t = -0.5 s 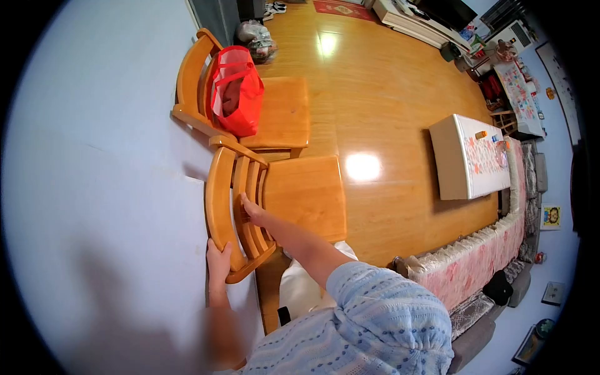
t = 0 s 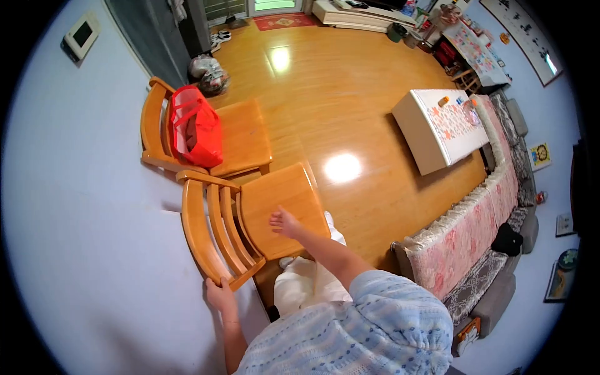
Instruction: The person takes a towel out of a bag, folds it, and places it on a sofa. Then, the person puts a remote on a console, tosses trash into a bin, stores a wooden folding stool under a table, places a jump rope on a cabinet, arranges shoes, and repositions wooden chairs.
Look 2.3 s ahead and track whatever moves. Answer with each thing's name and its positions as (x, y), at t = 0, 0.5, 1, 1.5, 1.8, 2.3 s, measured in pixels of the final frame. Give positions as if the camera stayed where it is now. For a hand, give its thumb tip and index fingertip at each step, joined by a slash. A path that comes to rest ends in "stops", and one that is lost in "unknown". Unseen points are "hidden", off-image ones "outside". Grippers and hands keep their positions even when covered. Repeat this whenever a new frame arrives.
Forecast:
left hand: (223, 279)/(215, 280) (217, 277)/(207, 274) (212, 277)/(197, 277) (317, 130)/(310, 126) (301, 148)/(296, 148) (245, 62)/(241, 64)
right hand: (278, 205)/(270, 215) (363, 205)/(352, 211) (377, 196)/(374, 198) (410, 150)/(407, 151) (394, 131)/(392, 132) (350, 73)/(348, 76)

